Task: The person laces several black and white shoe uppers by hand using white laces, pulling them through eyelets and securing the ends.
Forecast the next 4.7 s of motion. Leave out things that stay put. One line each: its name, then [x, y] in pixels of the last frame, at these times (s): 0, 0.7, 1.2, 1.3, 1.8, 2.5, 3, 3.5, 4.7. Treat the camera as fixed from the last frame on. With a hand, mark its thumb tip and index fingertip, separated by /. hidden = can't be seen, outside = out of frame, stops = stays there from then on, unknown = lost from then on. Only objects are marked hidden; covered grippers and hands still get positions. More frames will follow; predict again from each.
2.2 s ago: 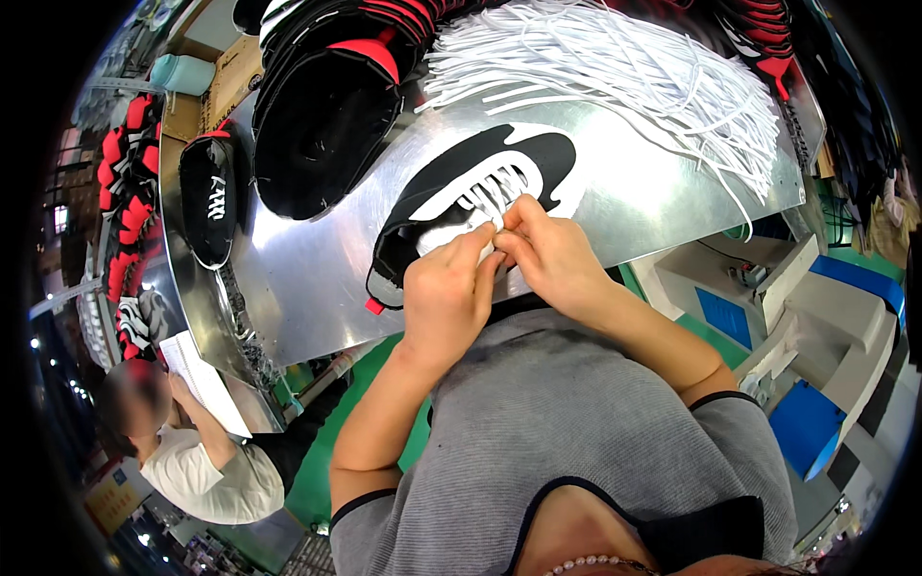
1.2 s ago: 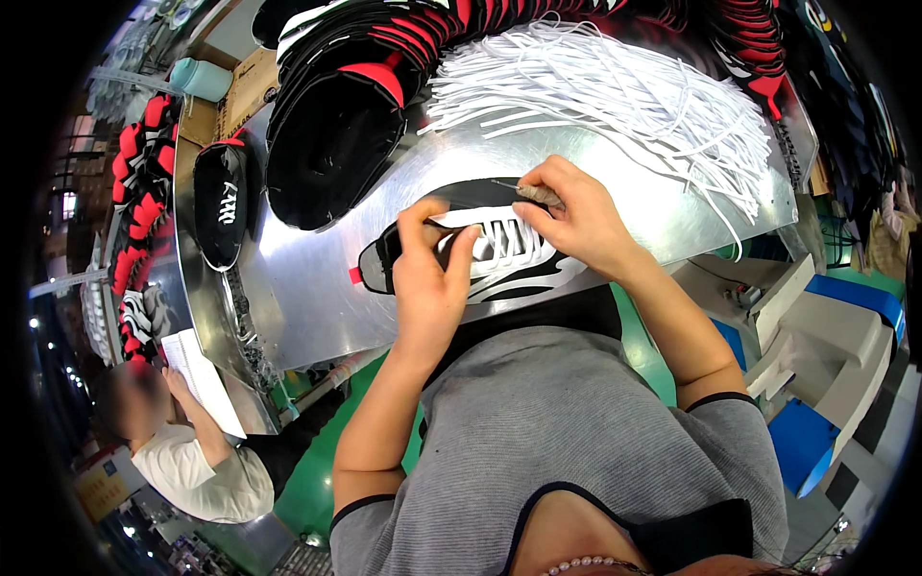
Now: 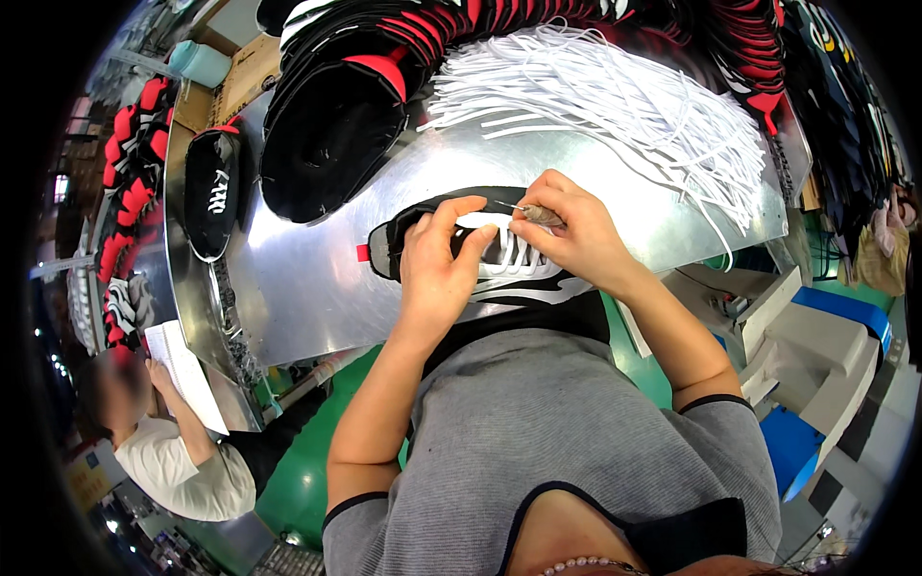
black and white shoe upper: [478, 248] [486, 249] [451, 258] [423, 265] [177, 210] [212, 199] [245, 131] [226, 127] [226, 127]
black and white shoe upper: [333, 138] [333, 138] [333, 138] [333, 138] [333, 138] [333, 138] [333, 138] [339, 134] [376, 250]
small lacing awl: [537, 215] [560, 217] [538, 190] [488, 202] [509, 180] [532, 156] [525, 123] [514, 77] [451, 204]
left hand: [489, 229]/[479, 206] [494, 233]/[486, 201] [396, 323]/[372, 295] [385, 316]/[392, 288] [207, 212]/[205, 202] [220, 131]/[206, 147] [293, 78]/[274, 71] [283, 168]/[276, 165] [386, 197]/[411, 241]
right hand: [518, 225]/[523, 215] [540, 221]/[545, 215] [519, 191]/[516, 195] [473, 212]/[475, 216] [516, 145]/[519, 143] [517, 160]/[523, 157] [536, 134]/[536, 119] [492, 84]/[497, 86] [425, 214]/[424, 212]

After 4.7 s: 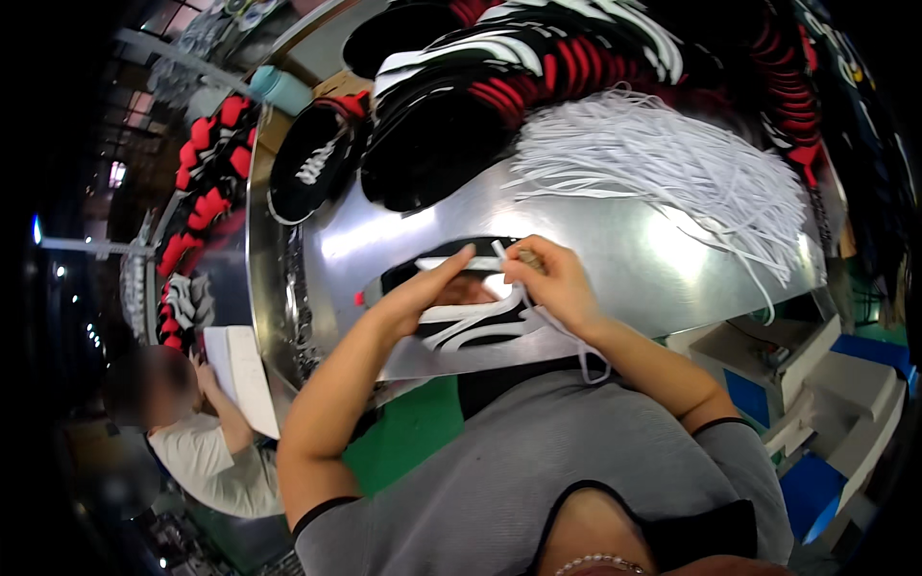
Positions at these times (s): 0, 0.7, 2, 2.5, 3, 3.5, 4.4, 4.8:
black and white shoe upper: [461, 295] [480, 269] [452, 289] [464, 275] [412, 235] [473, 285] [496, 280] [497, 282]
white shoelace: [545, 317] [550, 286] [569, 301] [558, 289] [506, 268] [599, 330] [520, 263] [516, 263]
small lacing awl: [527, 259] [571, 260] hidden [579, 207] [580, 309] [619, 331] [554, 288] [536, 288]
left hand: [470, 249]/[488, 288] [503, 252]/[530, 248] [477, 278]/[491, 263] [489, 310]/[481, 295] [431, 272]/[422, 260] [488, 307]/[479, 290] [507, 272]/[486, 284] [504, 272]/[485, 286]
right hand: [505, 266]/[503, 264] [535, 264]/[544, 240] [568, 252]/[573, 231] [546, 211]/[552, 195] [555, 325]/[561, 319] [594, 345]/[587, 334] [540, 289]/[546, 284] [532, 292]/[540, 287]

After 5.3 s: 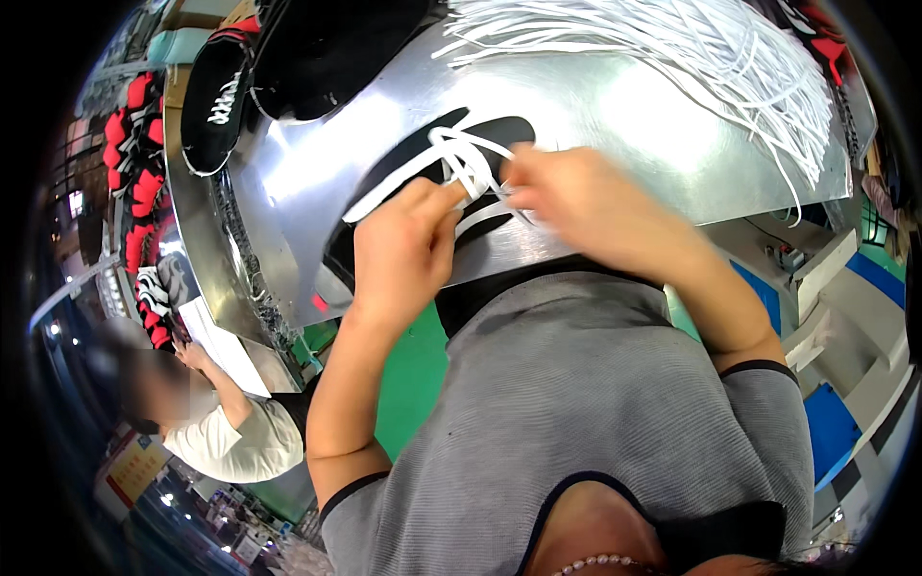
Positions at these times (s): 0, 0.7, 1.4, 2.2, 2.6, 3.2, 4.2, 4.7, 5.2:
black and white shoe upper: [425, 199] [435, 164] [451, 174] [488, 107] [474, 128] [478, 144] [483, 146] [500, 128] [504, 123]
white shoelace: [473, 158] [503, 207] [427, 192] [539, 136] [552, 132] [550, 157] [551, 176] [538, 136] [536, 139]
small lacing awl: [530, 142] [571, 100] [597, 100] [655, 93] [580, 90] hidden hidden hidden [567, 175]
left hand: [449, 215]/[458, 191] [442, 166]/[446, 161] [304, 232]/[301, 233] [484, 111]/[482, 101] [481, 112]/[483, 133] [513, 123]/[510, 130] [520, 138]/[507, 121] [477, 190]/[469, 178] [509, 171]/[488, 154]
right hand: [533, 183]/[527, 167] [514, 127]/[546, 99] [537, 126]/[559, 98] [600, 100]/[593, 79] [540, 98]/[541, 82] [554, 126]/[562, 113] [518, 83]/[514, 72] [541, 52]/[533, 41] [567, 180]/[566, 171]

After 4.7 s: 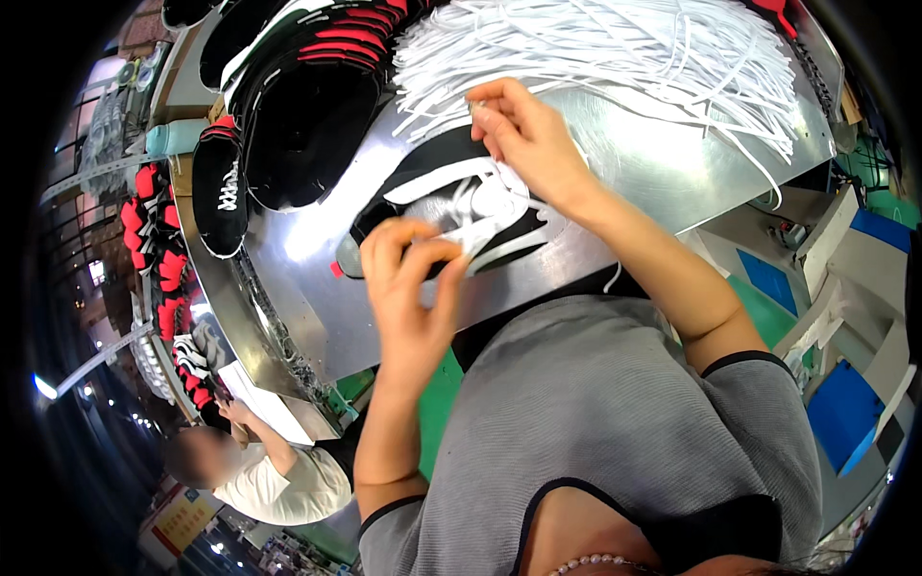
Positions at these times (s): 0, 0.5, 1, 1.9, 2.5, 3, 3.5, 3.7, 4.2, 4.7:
black and white shoe upper: [454, 199] [461, 190] [470, 203] [452, 240] [448, 240] [443, 235] [459, 230] [454, 232] [454, 232] [451, 218]
white shoelace: [493, 194] [490, 199] [502, 189] [476, 240] [467, 237] [479, 235] [493, 237] [483, 240] [492, 243] [518, 217]
small lacing awl: hidden [523, 225] [512, 213] [484, 183] [478, 190] [491, 192] [510, 214] [510, 223] [522, 189] [535, 153]
left hand: [445, 257]/[435, 250] [475, 231]/[452, 221] [494, 235]/[480, 222] [486, 270]/[481, 267] [465, 230]/[439, 216] [478, 238]/[433, 208] [474, 239]/[443, 220] [473, 237]/[441, 218] [470, 241]/[437, 218] [456, 222]/[433, 193]
right hand: [476, 117]/[471, 105] [524, 230]/[523, 221] [513, 225]/[510, 205] [467, 187]/[446, 167] [464, 217]/[445, 195] [466, 223]/[460, 185] [486, 233]/[483, 189] [488, 234]/[490, 196] [495, 225]/[508, 215] [516, 173]/[514, 155]

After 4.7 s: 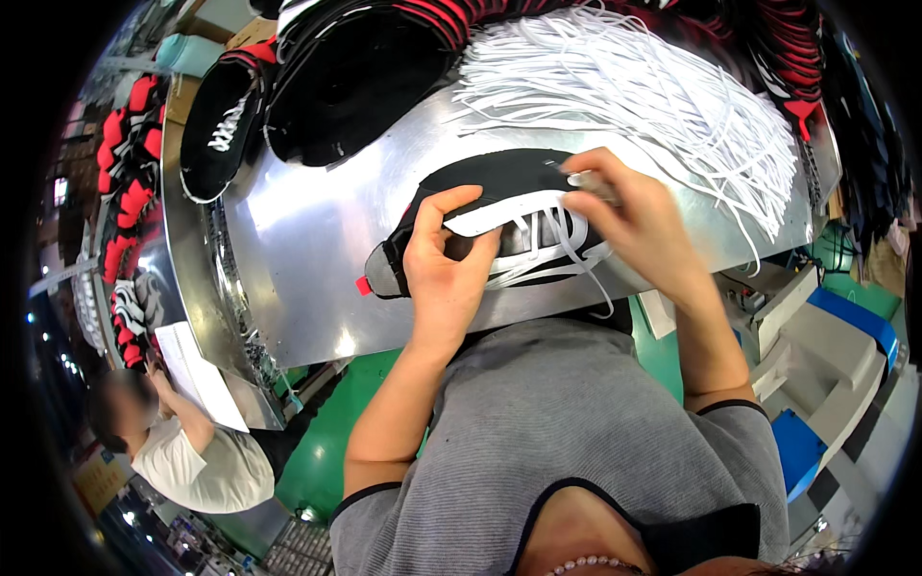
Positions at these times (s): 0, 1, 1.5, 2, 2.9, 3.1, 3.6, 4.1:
black and white shoe upper: [487, 220] [478, 193] [456, 168] [459, 202] [475, 209] [463, 216] [457, 232] [470, 236]
white shoelace: [559, 238] [504, 184] [524, 227] [508, 183] [502, 186] [501, 221] [484, 245] [533, 237]
small lacing awl: [592, 184] [591, 287] [566, 316] [548, 162] hidden hidden hidden hidden
left hand: [490, 226]/[476, 191] [499, 221]/[487, 198] [489, 227]/[490, 205] [501, 227]/[478, 206] [509, 235]/[493, 223] [489, 248]/[485, 243] [480, 266]/[488, 261] [499, 273]/[499, 264]
right hand: [570, 197]/[570, 180] [559, 292]/[563, 282] [539, 322]/[529, 308] [520, 165]/[518, 152] [516, 219]/[527, 208] [556, 245]/[564, 225] [511, 245]/[503, 218] [730, 51]/[711, 32]

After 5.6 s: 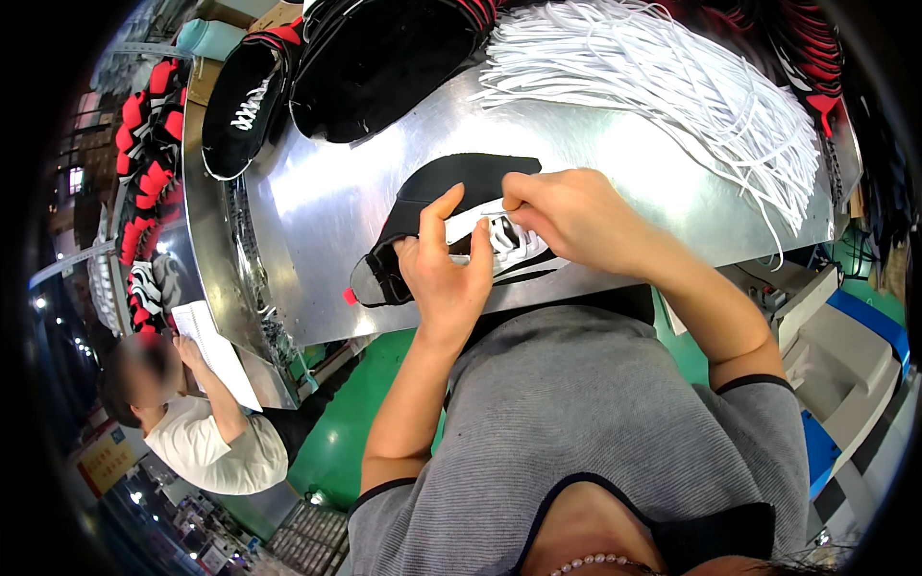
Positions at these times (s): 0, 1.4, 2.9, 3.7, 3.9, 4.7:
black and white shoe upper: [461, 226] [490, 191] [486, 193] [503, 224] [485, 233] [253, 105]
white shoelace: [504, 233] [517, 191] [513, 186] [545, 223] [529, 230] [239, 127]
small lacing awl: hidden [558, 241] hidden [601, 155] [569, 162] hidden
left hand: [487, 224]/[465, 194] [472, 186]/[460, 158] [510, 242]/[499, 215] [435, 318]/[396, 306] [438, 305]/[419, 277] [304, 78]/[264, 70]
right hand: [519, 216]/[519, 205] [531, 252]/[522, 236] [526, 228]/[538, 222] [593, 163]/[584, 146] [560, 170]/[547, 155] [538, 102]/[543, 96]

